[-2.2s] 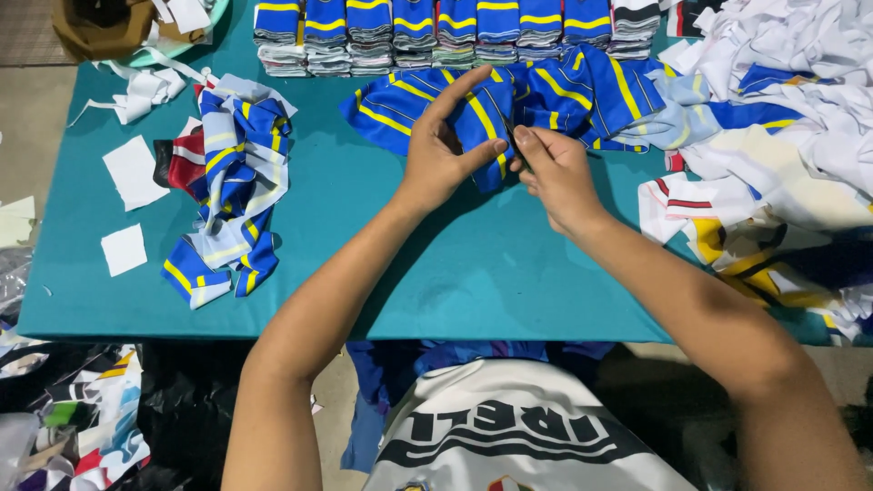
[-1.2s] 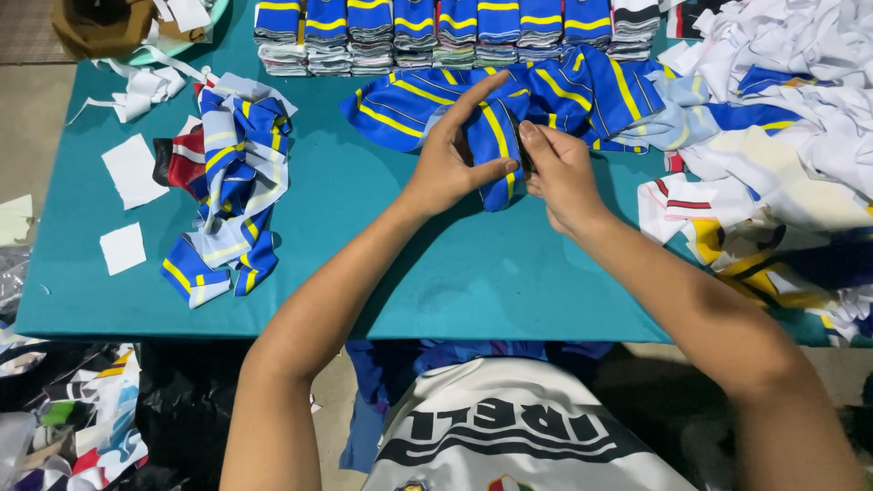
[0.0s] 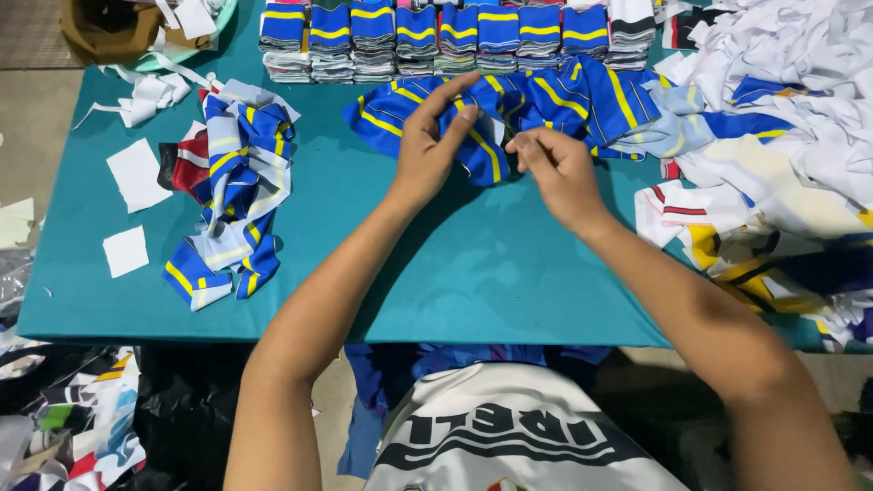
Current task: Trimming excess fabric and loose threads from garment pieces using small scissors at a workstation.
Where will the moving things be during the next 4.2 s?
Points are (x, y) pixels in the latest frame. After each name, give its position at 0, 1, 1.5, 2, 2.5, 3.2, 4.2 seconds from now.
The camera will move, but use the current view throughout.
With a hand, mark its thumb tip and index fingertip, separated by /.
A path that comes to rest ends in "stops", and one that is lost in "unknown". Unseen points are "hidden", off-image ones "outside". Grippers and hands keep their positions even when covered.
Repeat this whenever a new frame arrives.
blue fabric piece with yellow stripes: (491, 115) (507, 125) (504, 117) (501, 112) (505, 110) (502, 113) (501, 117)
small red-handled thread scissors: (516, 140) (567, 125) (573, 107) (506, 151) (515, 162) (509, 157) (512, 155)
left hand: (472, 108)/(477, 77) (466, 129)/(490, 96) (471, 137)/(480, 100) (469, 133)/(473, 99) (498, 152)/(489, 98) (498, 151)/(480, 91) (507, 165)/(488, 87)
right hand: (521, 137)/(507, 152) (558, 128)/(547, 118) (547, 106)/(549, 97) (521, 136)/(511, 182) (516, 138)/(501, 178) (514, 139)/(505, 180) (514, 137)/(509, 177)

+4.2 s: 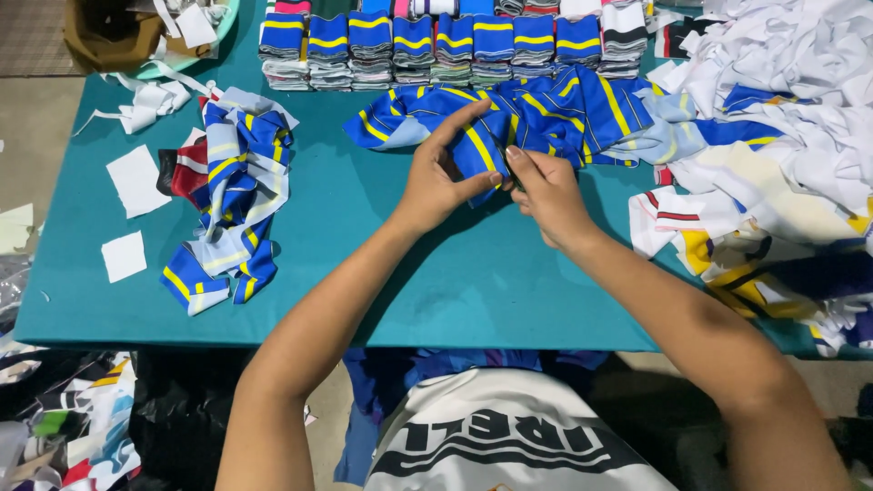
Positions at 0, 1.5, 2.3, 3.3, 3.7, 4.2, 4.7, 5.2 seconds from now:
blue fabric piece with yellow stripes: (496, 127) (497, 128) (498, 126) (498, 128) (495, 128) (495, 127) (489, 127) (500, 109)
small red-handled thread scissors: (507, 164) (516, 165) (516, 164) (514, 163) (514, 164) (510, 160) (560, 135) (620, 104)
left hand: (503, 174)/(484, 98) (511, 198)/(501, 103) (508, 201)/(501, 100) (508, 204)/(503, 102) (508, 209)/(502, 105) (505, 210)/(501, 107) (445, 112)/(448, 88) (433, 115)/(424, 61)
right hand: (510, 147)/(505, 185) (510, 145)/(517, 184) (515, 142)/(515, 178) (515, 147)/(509, 181) (514, 148)/(516, 178) (513, 149)/(518, 187) (517, 142)/(538, 118) (608, 104)/(610, 81)

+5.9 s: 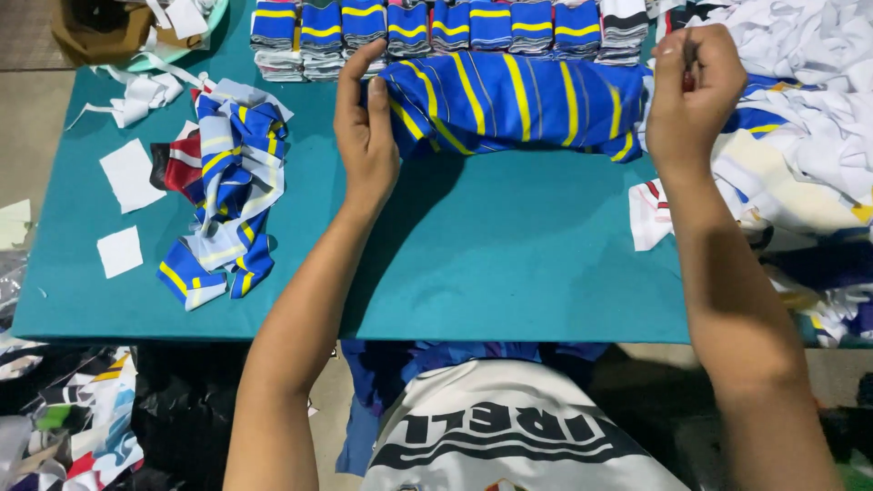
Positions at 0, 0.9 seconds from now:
blue fabric piece with yellow stripes: (510, 101) (509, 121)
small red-handled thread scissors: (686, 71) (645, 87)
left hand: (374, 87)/(376, 50) (444, 131)/(441, 83)
right hand: (675, 41)/(662, 56) (623, 76)/(626, 66)

